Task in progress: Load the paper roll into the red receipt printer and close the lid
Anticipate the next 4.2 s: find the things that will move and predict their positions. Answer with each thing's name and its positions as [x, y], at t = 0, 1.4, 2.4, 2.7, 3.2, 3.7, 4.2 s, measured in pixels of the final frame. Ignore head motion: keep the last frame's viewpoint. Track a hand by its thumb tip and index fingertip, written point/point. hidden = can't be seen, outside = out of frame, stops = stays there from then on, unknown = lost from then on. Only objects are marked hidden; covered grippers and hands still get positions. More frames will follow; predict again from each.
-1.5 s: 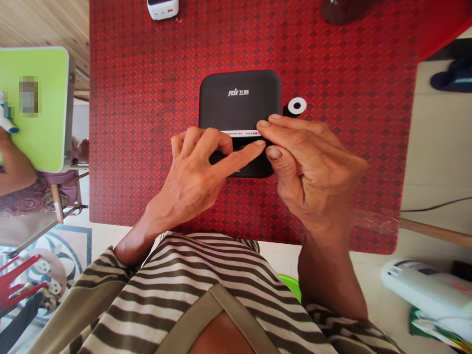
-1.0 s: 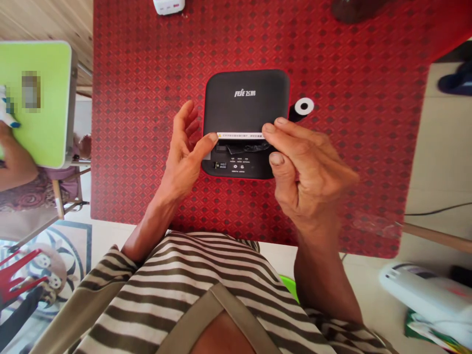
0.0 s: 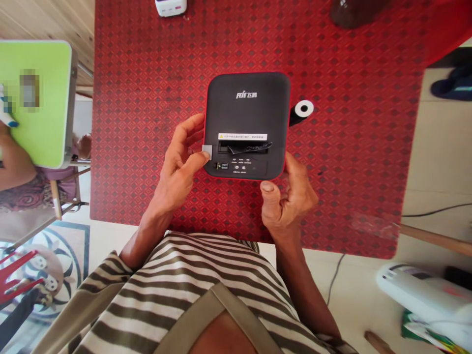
black paper roll with white end: hidden [236, 121] [416, 125] [299, 155] [288, 162] stops
left hand: [215, 154]/[208, 118] [210, 160]/[205, 123] [209, 158]/[203, 122] [207, 159]/[204, 121] [207, 160]/[203, 120] [206, 160]/[201, 120] [202, 158]/[192, 118]
right hand: [261, 185]/[276, 149] [235, 126]/[228, 125] [292, 141]/[307, 108] [270, 162]/[280, 145] [295, 164]/[300, 138] [281, 124]/[287, 107] unknown

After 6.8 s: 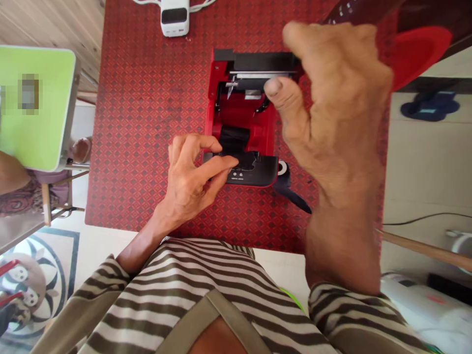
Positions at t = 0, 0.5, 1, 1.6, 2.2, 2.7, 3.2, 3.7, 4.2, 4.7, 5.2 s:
black and red receipt printer lid: [258, 71] [245, 118] [245, 118] [245, 119] [245, 120] [251, 109] [262, 68] stops
black paper roll with white end: [235, 137] hidden hidden hidden hidden hidden [235, 136] [237, 130] [238, 136] [345, 104] [301, 127]
left hand: [223, 161]/[235, 163] [222, 161]/[235, 164] [214, 142]/[203, 107] [215, 141]/[205, 113] [209, 156]/[209, 127] [206, 154]/[209, 129] [209, 161]/[206, 130] stops
right hand: [277, 88]/[277, 29] [259, 160]/[240, 151] [259, 165]/[240, 151] [259, 172]/[248, 148] [271, 183]/[291, 156] [272, 185]/[289, 160] [258, 145]/[243, 139] [224, 138]/[225, 136] [240, 140]/[228, 136] [338, 99]/[350, 92] [279, 134]/[303, 126]

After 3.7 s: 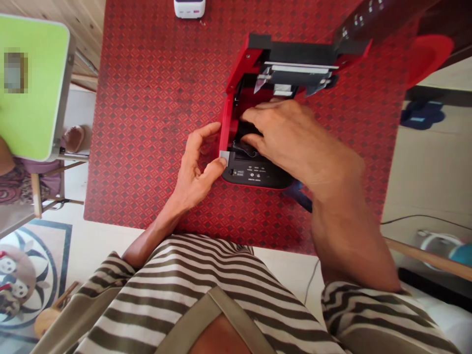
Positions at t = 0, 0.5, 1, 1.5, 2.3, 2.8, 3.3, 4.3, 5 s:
black paper roll with white end: [299, 172] [299, 172] [299, 172] [299, 172] [299, 172] [299, 172] [382, 176] [248, 132] [254, 134]
black paper roll with white end: [249, 128] [259, 135] [376, 107] [322, 128] [326, 130] stops
left hand: [222, 159]/[220, 127] [224, 164]/[221, 127] [224, 161]/[223, 125] [224, 160]/[223, 126] [222, 159]/[221, 126] [219, 162]/[216, 125] [222, 161]/[219, 126] [224, 160]/[216, 125] [237, 160]/[241, 150]
right hand: [233, 135]/[234, 133] [255, 138]/[243, 134] [365, 101]/[373, 95] [292, 134]/[317, 127] [293, 135]/[309, 127] [297, 171]/[296, 155] [331, 185]/[340, 162] [243, 131]/[245, 139] [261, 148]/[240, 156]

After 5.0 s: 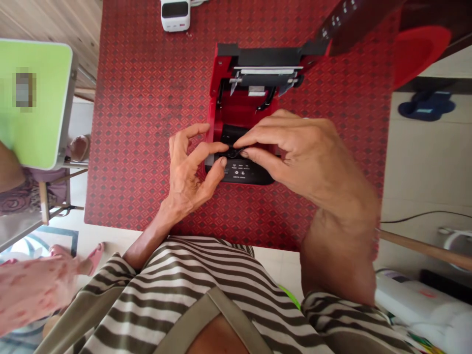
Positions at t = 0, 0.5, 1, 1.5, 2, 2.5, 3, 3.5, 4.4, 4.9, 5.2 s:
black and red receipt printer lid: [267, 66] [267, 66] [262, 66] [248, 116] [248, 116] [246, 116] [265, 65] stops
left hand: [222, 159]/[226, 149] [227, 159]/[237, 160] [232, 161]/[239, 161] [236, 168]/[239, 162] [220, 145]/[204, 105] [215, 141]/[204, 112] [206, 157]/[206, 132] [212, 155]/[207, 133] [208, 162]/[204, 131] [210, 160]/[206, 132] [211, 160]/[207, 133]
right hand: [245, 147]/[226, 156] [253, 160]/[236, 164] [283, 59]/[273, 18] [265, 153]/[242, 137] [262, 164]/[242, 139] [259, 169]/[248, 140] [267, 189]/[281, 157] [261, 190]/[282, 161] [241, 132]/[230, 140] [235, 139]/[228, 135] [245, 140]/[236, 134]

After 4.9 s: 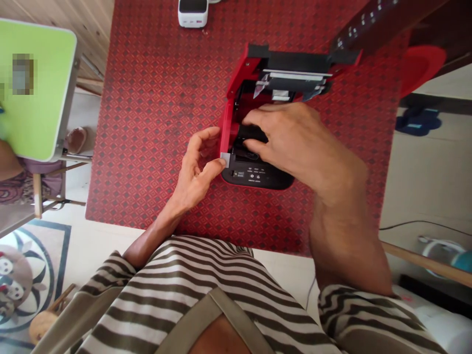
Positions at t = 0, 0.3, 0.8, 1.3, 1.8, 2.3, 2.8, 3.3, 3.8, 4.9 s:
black paper roll with white end: [251, 134] [261, 136] [336, 169] [301, 169] [305, 176] stops
black paper roll with white end: [320, 132] [320, 132] [320, 132] [320, 132] [315, 131] [462, 158] [327, 149] [265, 132] [252, 130] [264, 136]
left hand: [224, 161]/[220, 132] [225, 161]/[220, 133] [220, 159]/[216, 130] [220, 159]/[217, 129] [220, 159]/[215, 130] [228, 168]/[216, 124] [250, 178]/[264, 113] [231, 171]/[256, 158] [226, 159]/[248, 151] [247, 161]/[256, 162]
right hand: [246, 140]/[239, 136] [259, 143]/[251, 136] [309, 171]/[325, 160] [276, 178]/[284, 157] [288, 141]/[309, 119] [376, 175]/[381, 122] [286, 164]/[305, 141] [257, 137]/[245, 130] [252, 135]/[240, 135] [261, 174]/[244, 168]

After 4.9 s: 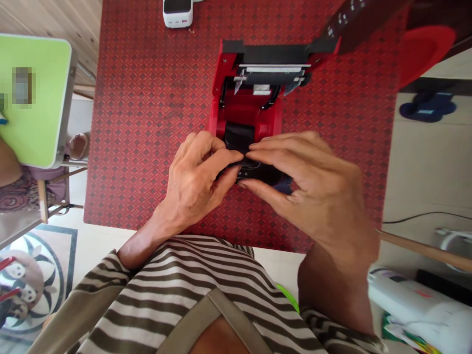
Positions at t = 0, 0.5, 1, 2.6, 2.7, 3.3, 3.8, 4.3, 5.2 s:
black and red receipt printer lid: [273, 63] [273, 63] [273, 63] [273, 63] [268, 67] [252, 114] [249, 114] stops
left hand: [232, 160]/[242, 160] [227, 172]/[239, 169] [226, 171]/[238, 170] [235, 165]/[240, 164] [235, 165]/[240, 165] [228, 166]/[240, 167] [210, 141]/[198, 108] [207, 144]/[200, 113] [204, 156]/[209, 129]
right hand: [247, 171]/[231, 167] [259, 178]/[239, 165] [260, 131]/[251, 138] [371, 1]/outside [312, 48]/[287, 27] [271, 154]/[242, 144] [267, 163]/[244, 145] [264, 168]/[246, 145] [277, 187]/[297, 158]

